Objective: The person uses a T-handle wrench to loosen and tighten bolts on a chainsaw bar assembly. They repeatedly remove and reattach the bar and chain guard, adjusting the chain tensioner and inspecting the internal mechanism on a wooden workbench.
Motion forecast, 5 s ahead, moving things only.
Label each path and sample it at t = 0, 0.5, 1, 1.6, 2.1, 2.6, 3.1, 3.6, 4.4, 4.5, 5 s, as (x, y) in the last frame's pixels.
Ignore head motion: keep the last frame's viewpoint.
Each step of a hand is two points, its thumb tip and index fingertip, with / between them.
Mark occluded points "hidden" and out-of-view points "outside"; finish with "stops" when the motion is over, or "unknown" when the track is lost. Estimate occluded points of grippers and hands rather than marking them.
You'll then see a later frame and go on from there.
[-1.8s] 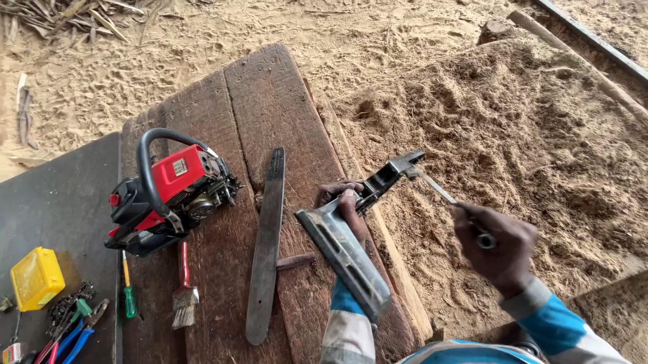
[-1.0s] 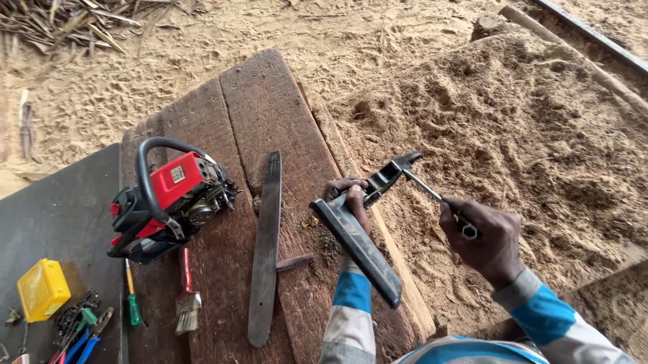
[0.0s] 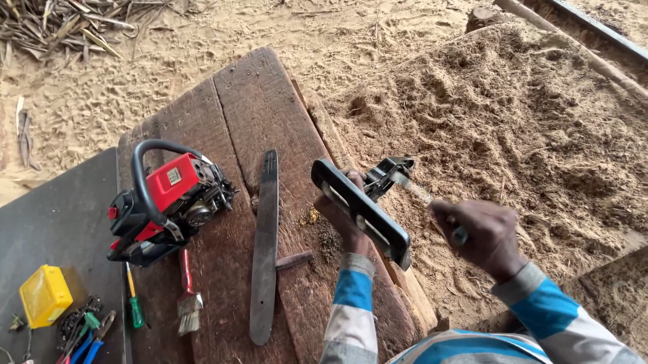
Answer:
metal T-handle wrench: (429, 201) (422, 209) (418, 216) (428, 209) (417, 217) (422, 212) (423, 210) (419, 218) (441, 199) (448, 197) (436, 200)
left hand: (350, 171)/(355, 176) (353, 172)/(357, 175) (352, 170)/(361, 174) (358, 170)/(360, 173) (335, 180)/(352, 191) (341, 177)/(358, 193) (350, 177)/(356, 194) (351, 179)/(358, 179) (347, 173)/(356, 175) (351, 174)/(355, 176) (354, 175)/(354, 180)
right hand: (433, 214)/(433, 207) (431, 218)/(433, 218) (429, 224)/(429, 221) (433, 220)/(435, 218) (425, 228)/(424, 224) (427, 226)/(428, 225) (427, 225)/(428, 223) (424, 228)/(424, 224) (446, 208)/(448, 206) stops

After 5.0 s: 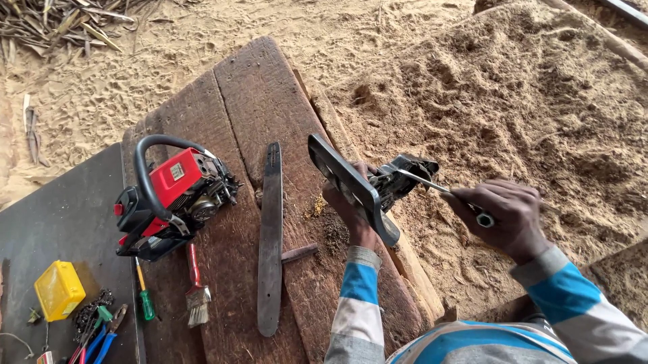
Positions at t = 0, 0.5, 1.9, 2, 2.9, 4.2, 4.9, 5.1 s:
black chainsaw side cover with hand guard: (385, 186) (382, 183) (381, 173) (384, 171) (368, 188) (364, 190) (363, 205) (360, 200)
metal T-handle wrench: (443, 190) (435, 200) (417, 212) (426, 203) (455, 184) (419, 200) (426, 181) (415, 201)
left hand: (358, 166)/(359, 172) (340, 167)/(342, 168) (352, 161)/(338, 163) (357, 158)/(348, 155) (323, 169)/(335, 169) (318, 184)/(328, 181) (309, 179)/(316, 183) (302, 173)/(306, 185)
right hand: (455, 195)/(461, 197) (444, 202)/(441, 198) (424, 218)/(423, 214) (431, 207)/(431, 205) (460, 188)/(461, 186) (430, 199)/(429, 205) (431, 187)/(432, 189) (426, 199)/(427, 205)

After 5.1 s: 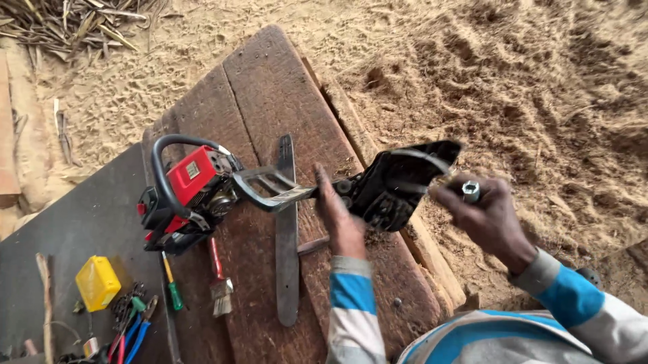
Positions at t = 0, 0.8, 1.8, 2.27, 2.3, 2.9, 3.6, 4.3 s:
black chainsaw side cover with hand guard: (375, 190) (357, 196) (358, 202) (352, 197) (354, 198) (360, 198) (380, 194) (382, 197)
metal T-handle wrench: (431, 190) (433, 181) (437, 187) (416, 204) (418, 206) (420, 203) (430, 193) (420, 204)
left hand: (314, 165)/(320, 176) (297, 174)/(320, 186) (297, 174)/(315, 181) (299, 186)/(299, 178) (301, 185)/(306, 182) (307, 184)/(317, 184) (353, 162)/(354, 172) (343, 168)/(353, 179)
right hand: (443, 188)/(443, 193) (429, 191)/(428, 198) (436, 194)/(438, 204) (427, 201)/(433, 207) (427, 202)/(432, 208) (431, 205)/(433, 208) (440, 200)/(449, 205) (428, 217)/(431, 215)

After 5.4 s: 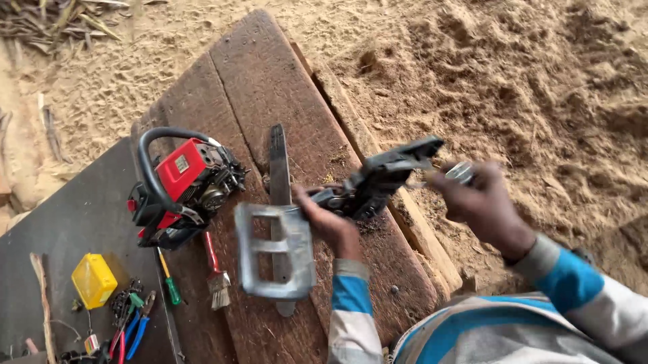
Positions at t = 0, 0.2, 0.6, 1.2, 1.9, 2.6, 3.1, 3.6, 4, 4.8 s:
black chainsaw side cover with hand guard: (357, 190) (354, 185) (359, 183) (355, 187) (358, 170) (374, 167) (379, 169) (391, 177) (372, 169) (319, 218)
metal T-handle wrench: (425, 183) (432, 185) (424, 186) (431, 181) (435, 164) (428, 192) (442, 215) (450, 168) (438, 159) (376, 214)
left hand: (296, 187)/(315, 186) (289, 187)/(301, 181) (295, 182)/(309, 179) (292, 187)/(303, 183) (281, 177)/(316, 151) (292, 185)/(322, 156) (292, 175)/(319, 153) (303, 176)/(331, 153) (347, 157)/(344, 146) (283, 222)/(289, 208)
right hand: (429, 188)/(438, 203) (435, 186)/(435, 194) (431, 180)/(435, 191) (433, 185)/(437, 192) (453, 192)/(441, 184) (441, 235)/(441, 230) (429, 243)/(436, 240) (431, 169)/(434, 188) (431, 176)/(425, 173) (376, 210)/(377, 202)

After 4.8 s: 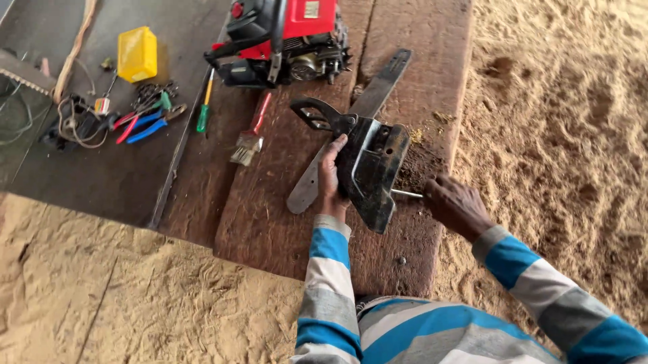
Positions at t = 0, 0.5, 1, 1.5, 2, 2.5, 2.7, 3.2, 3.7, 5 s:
black chainsaw side cover with hand guard: (367, 160) (379, 158) (373, 158) (379, 156) (393, 154) (404, 156) stops
metal T-handle wrench: (413, 195) (394, 230) (425, 185) (482, 148) (433, 166) (438, 155) (440, 150) (440, 162) (451, 159) (461, 170)
left hand: (337, 138)/(348, 132) (350, 133)/(360, 126) (334, 131)/(338, 124) (351, 130)/(353, 126) (372, 128)/(371, 121) (381, 128)/(380, 131) (379, 130)/(382, 126) (378, 125)/(380, 123) (379, 125)/(379, 119) (371, 128)/(371, 123)
right hand: (416, 192)/(421, 187) (398, 219)/(416, 215) (434, 189)/(426, 194) (487, 177)/(473, 189) (454, 185)/(448, 200) (456, 166)/(452, 188) (460, 165)/(459, 189) (456, 176)/(456, 201) (462, 174)/(456, 194) (475, 188)/(470, 209)

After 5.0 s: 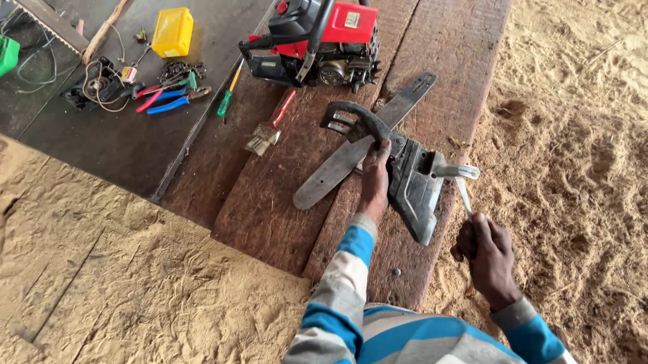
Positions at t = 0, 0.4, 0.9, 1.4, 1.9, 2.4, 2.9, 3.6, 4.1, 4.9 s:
metal T-handle wrench: (465, 197) (459, 196) (479, 193) (497, 185) (500, 166) (490, 166) (468, 174) (457, 182) (453, 185) (463, 183)
left hand: (384, 142)/(384, 138) (390, 144)/(383, 138) (400, 149)/(393, 141) (412, 159)/(397, 138) (405, 181)/(419, 189) (416, 200)/(428, 202) (421, 199)/(435, 197) (420, 195)/(427, 195) (417, 195)/(424, 195) (410, 195)/(423, 195)
right hand: (475, 216)/(468, 236) (475, 217)/(467, 235) (488, 211)/(475, 232) (502, 204)/(488, 221) (517, 189)/(500, 205) (496, 185)/(484, 208) (484, 192)/(474, 217) (486, 198)/(477, 225) (481, 202)/(470, 224) (476, 199)/(469, 225)

